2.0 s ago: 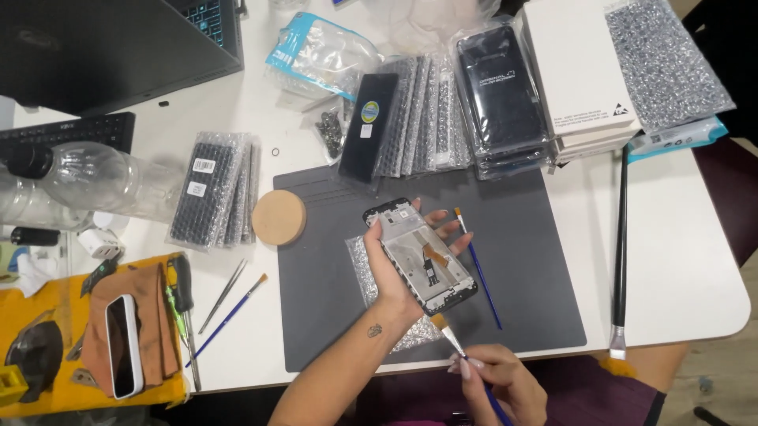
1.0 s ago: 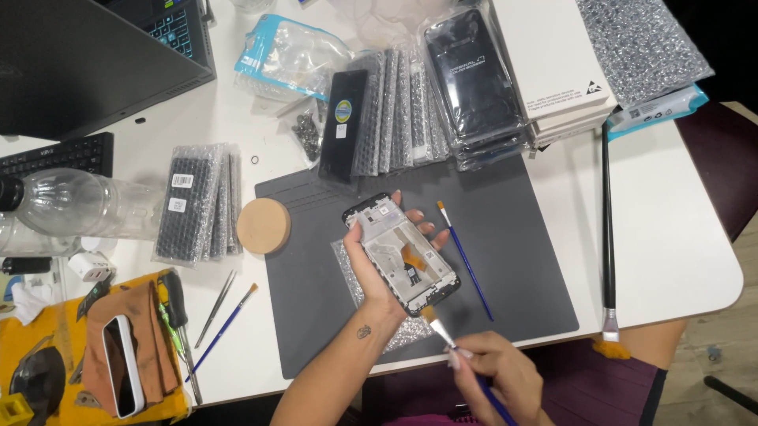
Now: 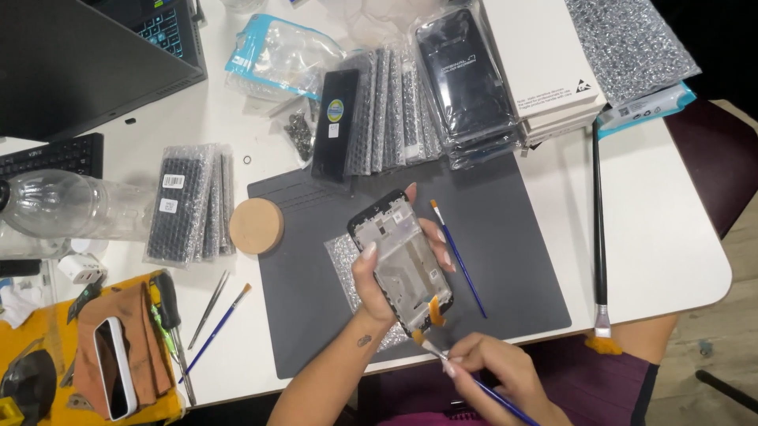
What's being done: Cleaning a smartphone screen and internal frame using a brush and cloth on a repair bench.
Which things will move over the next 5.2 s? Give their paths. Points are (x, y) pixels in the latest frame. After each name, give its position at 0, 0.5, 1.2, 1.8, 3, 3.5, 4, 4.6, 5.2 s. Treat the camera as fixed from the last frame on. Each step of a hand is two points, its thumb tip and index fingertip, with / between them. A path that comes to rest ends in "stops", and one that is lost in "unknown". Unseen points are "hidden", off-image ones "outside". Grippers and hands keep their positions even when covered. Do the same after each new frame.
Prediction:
smartphone screen assembly: (400, 263) (407, 266) (416, 272) (434, 269) (419, 272) (427, 278) (428, 278) (443, 284) (483, 261)
wide blue-handled brush: (483, 386) (507, 358) (492, 396) (575, 335) (507, 252) (483, 195) stops
left hand: (373, 244)/(415, 186) (389, 262)/(426, 194) (400, 270)/(437, 200) (440, 303)/(458, 218) (393, 236)/(448, 200) (400, 243)/(443, 202) (397, 241)/(451, 204) (422, 258)/(476, 223) (466, 259)/(473, 269)
right hand: (456, 363)/(469, 377) (471, 337)/(479, 349) (450, 371)/(470, 390) (534, 297)/(542, 288) (506, 275)/(519, 251) (459, 284)/(466, 273) (468, 275)/(468, 288) (434, 299)/(444, 268) (508, 262)/(485, 264)

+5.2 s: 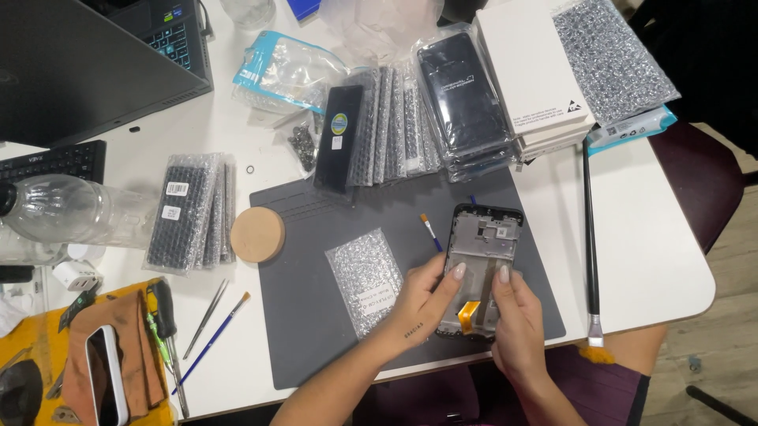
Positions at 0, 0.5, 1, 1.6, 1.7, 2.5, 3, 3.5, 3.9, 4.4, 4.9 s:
smartphone screen assembly: (478, 270) (475, 271) (491, 263) (501, 262) (502, 262) (484, 273) (480, 276) (472, 278) (477, 277) (467, 256) (495, 278)
left hand: (462, 267)/(469, 276) (450, 257)/(467, 270) (464, 268)/(477, 239) (453, 282)/(473, 248) (454, 288)/(474, 250) (475, 281)/(449, 282) (476, 278)/(461, 281) (460, 261)/(431, 287) (462, 265)/(438, 292) (467, 295)/(460, 282) (446, 259)/(447, 245)
right hand: (502, 270)/(479, 273) (504, 282)/(499, 323) (518, 276)/(514, 320) (528, 286)/(513, 326) (527, 287)/(511, 325) (477, 304)/(500, 315) (480, 308)/(504, 319) (474, 308)/(498, 319) (483, 299)/(483, 280) (458, 325)/(468, 261) (498, 289)/(490, 273)

